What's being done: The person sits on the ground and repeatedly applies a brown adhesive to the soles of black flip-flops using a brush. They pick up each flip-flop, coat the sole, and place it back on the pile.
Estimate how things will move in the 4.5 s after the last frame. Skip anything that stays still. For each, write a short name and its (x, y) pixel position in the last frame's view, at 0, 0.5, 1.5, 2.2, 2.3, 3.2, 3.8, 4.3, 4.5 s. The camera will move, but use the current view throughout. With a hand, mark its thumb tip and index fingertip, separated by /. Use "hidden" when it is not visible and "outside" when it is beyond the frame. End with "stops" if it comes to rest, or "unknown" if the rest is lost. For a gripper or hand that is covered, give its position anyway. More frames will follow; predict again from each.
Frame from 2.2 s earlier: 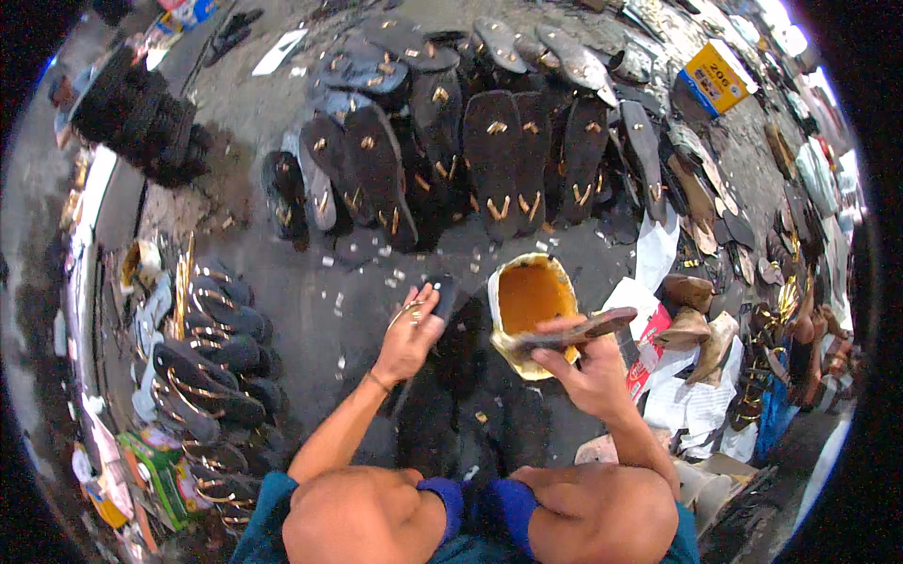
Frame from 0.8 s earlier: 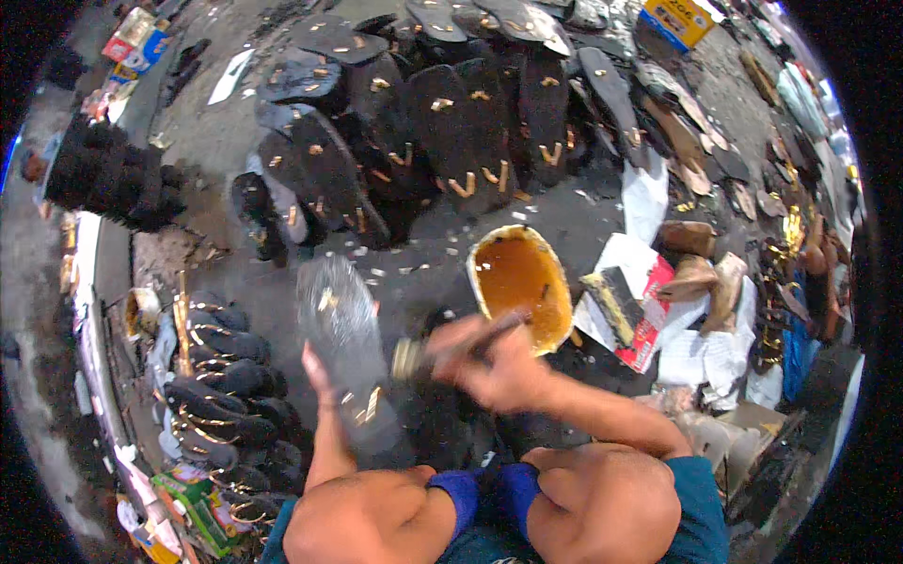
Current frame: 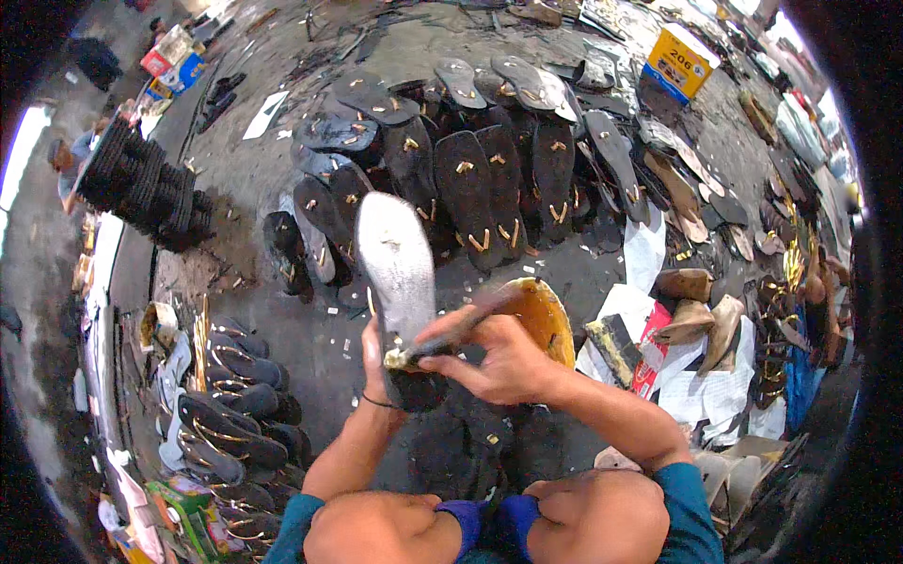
wooden-handled glue brush: (454, 330) (451, 388) (571, 342) (580, 363) (579, 350) (575, 362) (432, 318) (471, 304) (474, 272)
black flip-flop with gold straps: (399, 296) (366, 289) (491, 98) (496, 82) stops
black flip-flop with gold straps: hidden hidden hidden (229, 381) (230, 381) (389, 400) (403, 358) (409, 365) (437, 381)
left hand: (375, 313)/(417, 304) (357, 311)/(390, 293) (469, 96)/(491, 87) (264, 351)/(255, 353) (250, 353)/(241, 357) (401, 403)/(390, 369) (361, 333)/(389, 319) (354, 335)/(410, 312) (387, 338)/(427, 323)
right hand: (444, 345)/(438, 321) (445, 406)/(423, 374) (543, 361)/(543, 345) (573, 355)/(583, 343) (572, 365)/(581, 353) (563, 387)/(578, 376) (431, 339)/(415, 316) (460, 321)/(454, 303) (460, 302)/(453, 286)

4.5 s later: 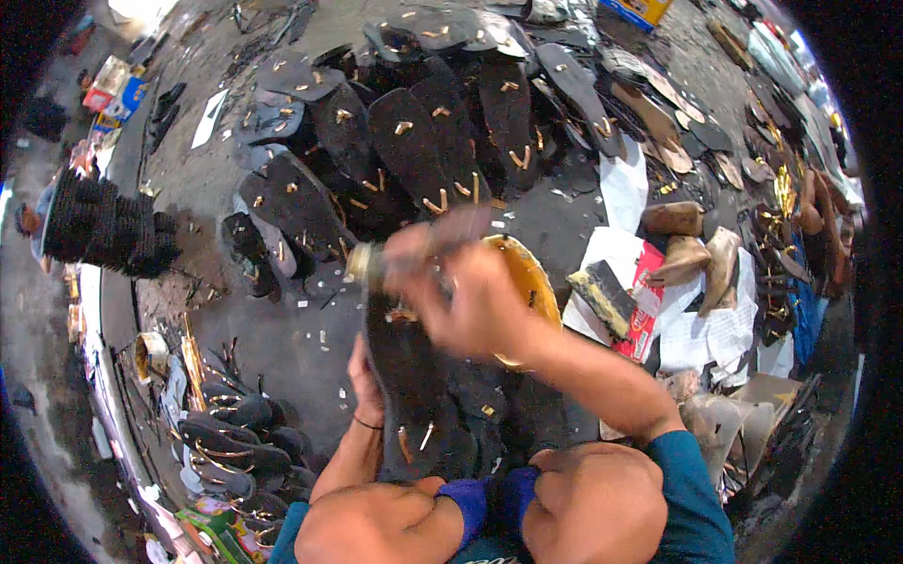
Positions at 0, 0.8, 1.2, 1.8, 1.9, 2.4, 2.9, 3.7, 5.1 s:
wooden-handled glue brush: (420, 245) (514, 277) (550, 305) (438, 321) (419, 406) (415, 395) (524, 330) (577, 347) (431, 232)
black flip-flop with gold straps: (409, 367) (355, 394) (340, 338) (334, 284) (321, 272) (378, 258) (377, 44) (416, 28) (416, 28)
left hand: (348, 329)/(392, 302) (335, 408)/(375, 392) (317, 348)/(349, 332) (314, 312)/(348, 292) (310, 299)/(349, 283) (343, 285)/(379, 270) (336, 58)/(358, 40) (423, 379)/(391, 355) (334, 343)/(372, 302)
right hand: (410, 282)/(398, 266) (502, 291)/(507, 279) (531, 340)/(526, 320) (416, 335)/(389, 302) (417, 421)/(387, 404) (403, 394)/(364, 361) (483, 347)/(483, 327) (561, 366)/(571, 346) (411, 264)/(408, 240)

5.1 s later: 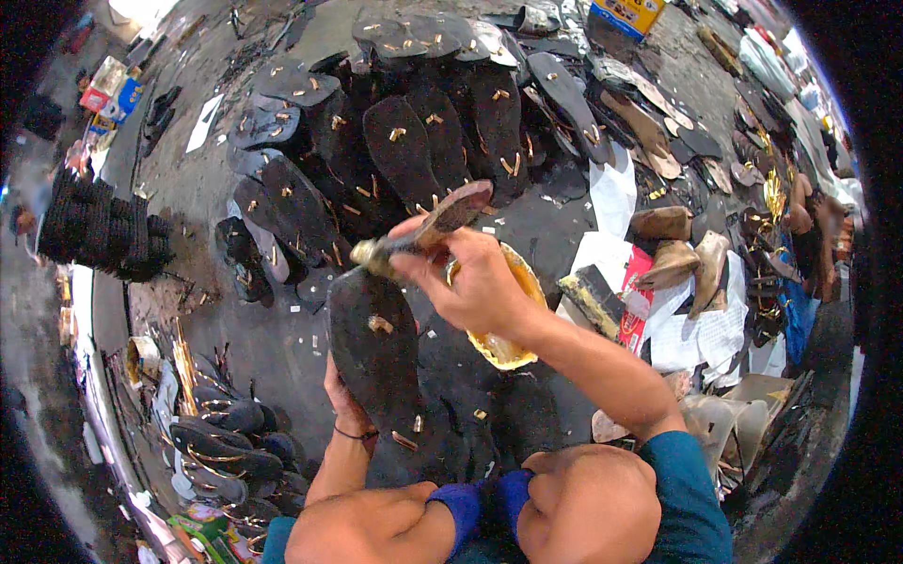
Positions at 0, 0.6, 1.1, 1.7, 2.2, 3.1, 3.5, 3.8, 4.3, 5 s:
wooden-handled glue brush: (423, 233) (501, 284) (517, 301) (425, 342) (418, 451) (529, 287) (555, 308) (562, 318) (393, 299) (447, 195)
black flip-flop with gold straps: (377, 355) (370, 400) (353, 323) (337, 288) (364, 293) (374, 200) stops
black flip-flop with gold straps: (226, 448) (226, 448) (226, 448) (226, 448) (226, 448) (216, 458) (211, 463) (331, 393) (376, 352) (380, 360)
left hand: (329, 343)/(366, 303) (331, 413)/(364, 399) (332, 328)/(360, 314) (318, 300)/(355, 292) (330, 292)/(357, 272) (365, 291)/(362, 281) (221, 466)/(211, 472) (357, 414)/(345, 399) (335, 329)/(359, 311) (333, 339)/(376, 312)
right hand: (404, 263)/(401, 240) (498, 291)/(500, 275) (486, 335)/(481, 313) (413, 357)/(377, 331) (410, 437)/(368, 421) (517, 302)/(520, 287) (550, 331)/(556, 318) (553, 336)/(570, 324) (379, 321)/(363, 296) (414, 244)/(413, 230)

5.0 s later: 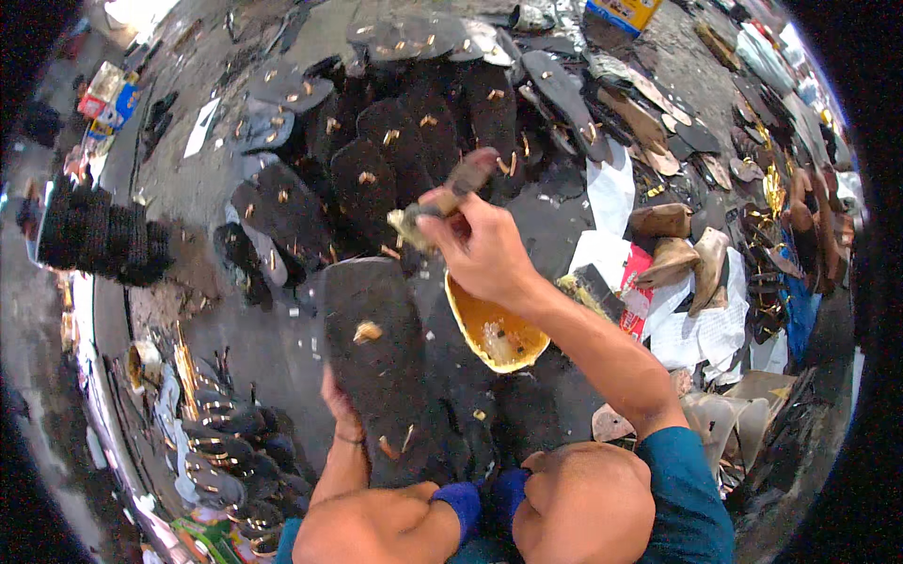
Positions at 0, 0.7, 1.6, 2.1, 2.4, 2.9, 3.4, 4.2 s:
wooden-handled glue brush: (444, 202) (490, 287) (409, 423) (372, 316) (393, 394) (629, 299) (515, 290) (566, 337)
black flip-flop with gold straps: (378, 367) (351, 404) (319, 302) (381, 302) (359, 280) (557, 127) (543, 125) (543, 125)
black flip-flop with gold straps: (229, 420) (229, 420) (229, 420) (229, 420) hidden hidden hidden (281, 408)
left hand: (331, 345)/(374, 318) (317, 390)/(346, 371) (298, 333)/(336, 307) (346, 331)/(377, 307) (319, 299)/(354, 284) (539, 145)/(539, 137) (335, 278)/(317, 245) (320, 443)/(283, 410)
right hand: (412, 252)/(410, 237) (493, 298)/(492, 286) (415, 425)/(358, 401) (380, 334)/(340, 305) (401, 429)/(357, 408) (599, 303)/(604, 284) (500, 305)/(503, 291) (554, 360)/(570, 346)

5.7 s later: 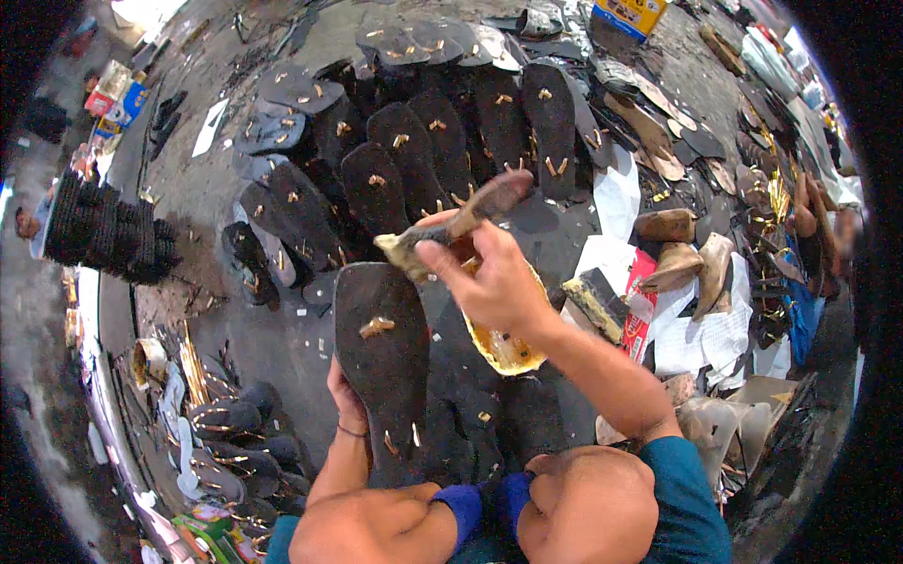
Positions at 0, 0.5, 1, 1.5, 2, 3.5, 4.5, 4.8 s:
wooden-handled glue brush: (454, 226) (455, 353) (568, 355) (399, 412) (384, 359) (544, 329) (543, 283) (581, 320)
black flip-flop with gold straps: (384, 364) (331, 374) (316, 367) (310, 301) (357, 298) (248, 333) (224, 194) (224, 194)
left hand: (328, 344)/(383, 309) (283, 351)/(319, 322) (280, 385)/(335, 356) (269, 296)/(334, 274) (290, 309)/(349, 290) (244, 346)/(253, 325) (231, 388)/(220, 403) (241, 427)/(237, 420)
right hand: (425, 251)/(423, 235) (433, 383)/(428, 364) (559, 368)/(562, 351) (403, 425)/(355, 396) (385, 376)/(339, 346) (510, 350)/(509, 332) (535, 290)/(543, 273) (568, 341)/(583, 318)

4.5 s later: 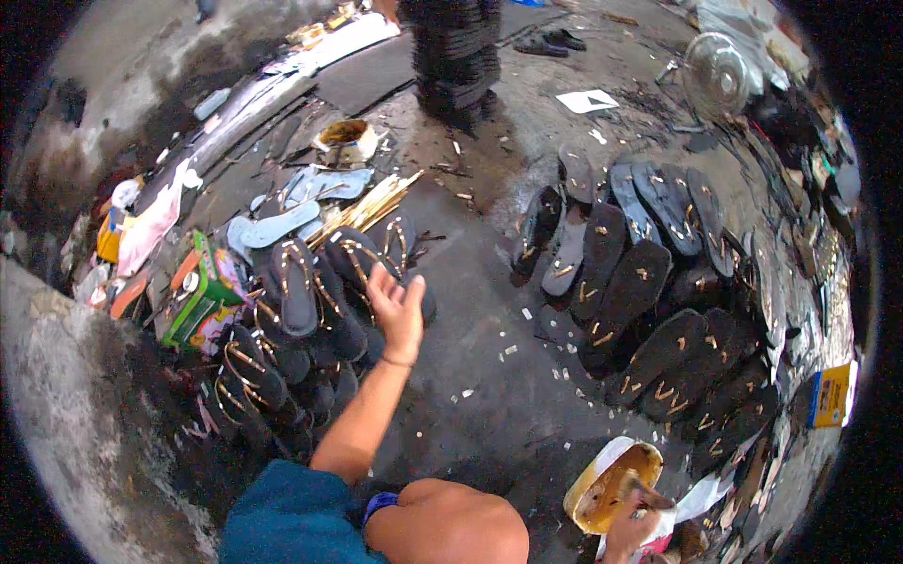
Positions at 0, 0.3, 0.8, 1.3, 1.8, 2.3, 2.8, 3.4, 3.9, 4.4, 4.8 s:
wooden-handled glue brush: (645, 496) (623, 533) (617, 540) (610, 530) (652, 443) (619, 472) (670, 434) (622, 497) (687, 479) (615, 487) (618, 496)
black flip-flop with gold straps: (363, 268) (383, 286) (448, 403) (510, 417) (555, 421) (558, 415) (537, 403) (476, 379) (554, 334) (613, 361) (616, 398)
black flip-flop with gold straps: hidden (425, 287) (460, 456) stops
left hand: (422, 277)/(389, 264) (388, 306)/(389, 296) (427, 408)/(438, 402) (516, 444)/(535, 414) (580, 369)/(598, 383) (579, 377)/(609, 392) (558, 362)/(588, 368) (497, 348)/(505, 358) (533, 333)/(546, 349) (610, 370)/(619, 380) (603, 386)/(620, 395)
right hand: (639, 495)/(650, 491) (606, 536)/(623, 533) (600, 540)/(612, 539) (588, 539)/(601, 541) (629, 447)/(650, 428) (598, 477)/(612, 463) (641, 443)/(649, 431) (611, 513)/(623, 507) (660, 485)/(671, 464) (587, 492)/(615, 472) (604, 490)/(627, 468)

